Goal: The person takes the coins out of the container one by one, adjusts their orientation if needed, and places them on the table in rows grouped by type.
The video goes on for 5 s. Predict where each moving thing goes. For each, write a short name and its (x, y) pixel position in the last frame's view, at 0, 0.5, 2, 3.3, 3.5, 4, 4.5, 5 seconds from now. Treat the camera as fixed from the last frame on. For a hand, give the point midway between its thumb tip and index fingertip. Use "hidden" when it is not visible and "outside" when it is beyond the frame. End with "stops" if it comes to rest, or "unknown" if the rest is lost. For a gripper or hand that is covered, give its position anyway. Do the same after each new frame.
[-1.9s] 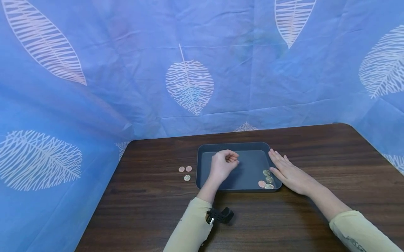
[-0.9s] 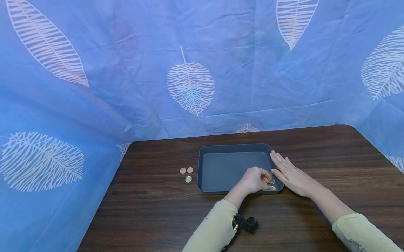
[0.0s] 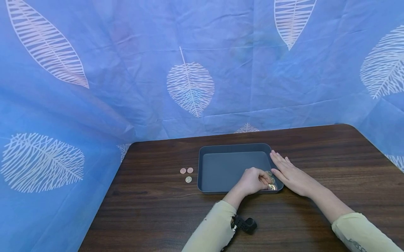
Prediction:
gold coin: (272, 186) (272, 181) (215, 166) (180, 179) stops
left hand: (275, 185) (275, 183) (220, 163) (184, 176) (184, 178) (184, 178) (184, 177) (199, 164)

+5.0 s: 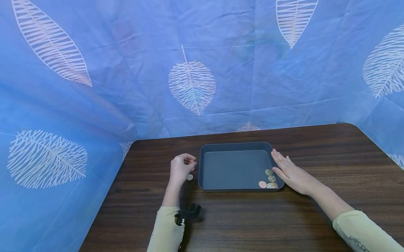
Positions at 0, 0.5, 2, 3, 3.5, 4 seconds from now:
copper coin: (263, 184) (263, 184) (262, 183) (261, 179) (255, 173) (226, 162)
left hand: (201, 162) (245, 167) (269, 183) (266, 180) (259, 170) (231, 159)

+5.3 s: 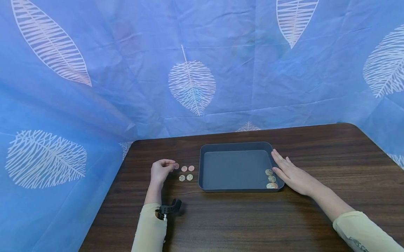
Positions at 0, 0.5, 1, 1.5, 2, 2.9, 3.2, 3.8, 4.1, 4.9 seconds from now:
left hand: (180, 164) (179, 166) (180, 166) (179, 165) (197, 153) (272, 176) (275, 181) (274, 184) (273, 184) (272, 179)

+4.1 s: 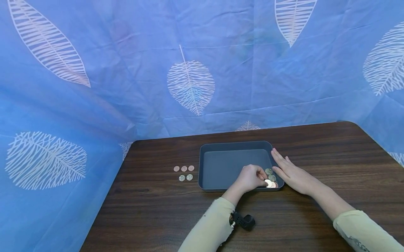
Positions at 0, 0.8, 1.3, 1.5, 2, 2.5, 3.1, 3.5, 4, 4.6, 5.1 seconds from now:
gold coin: (269, 183) (269, 179) (265, 173) (257, 168) (231, 160) (203, 159) (177, 170) (173, 173) (174, 176) stops
left hand: (272, 183) (272, 178) (267, 172) (259, 168) (234, 159) (206, 158) (180, 168) (176, 171) (176, 174) (176, 176) (179, 168)

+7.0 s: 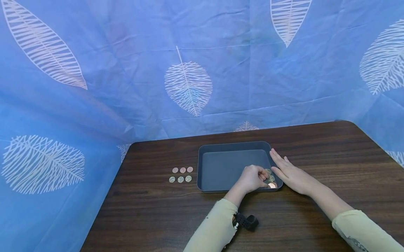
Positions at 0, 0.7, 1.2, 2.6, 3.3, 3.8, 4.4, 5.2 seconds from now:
copper coin: (271, 185) (270, 183) (269, 179) (223, 160) (176, 161) (166, 169) stops
left hand: (274, 184) (273, 182) (271, 180) (227, 158) (181, 158) (171, 168) stops

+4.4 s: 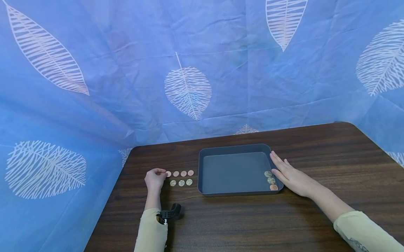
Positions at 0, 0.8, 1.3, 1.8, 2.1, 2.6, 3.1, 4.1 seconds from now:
left hand: (171, 173) (172, 172) (183, 159) (209, 153) (228, 154) (257, 163) (269, 170) (272, 173)

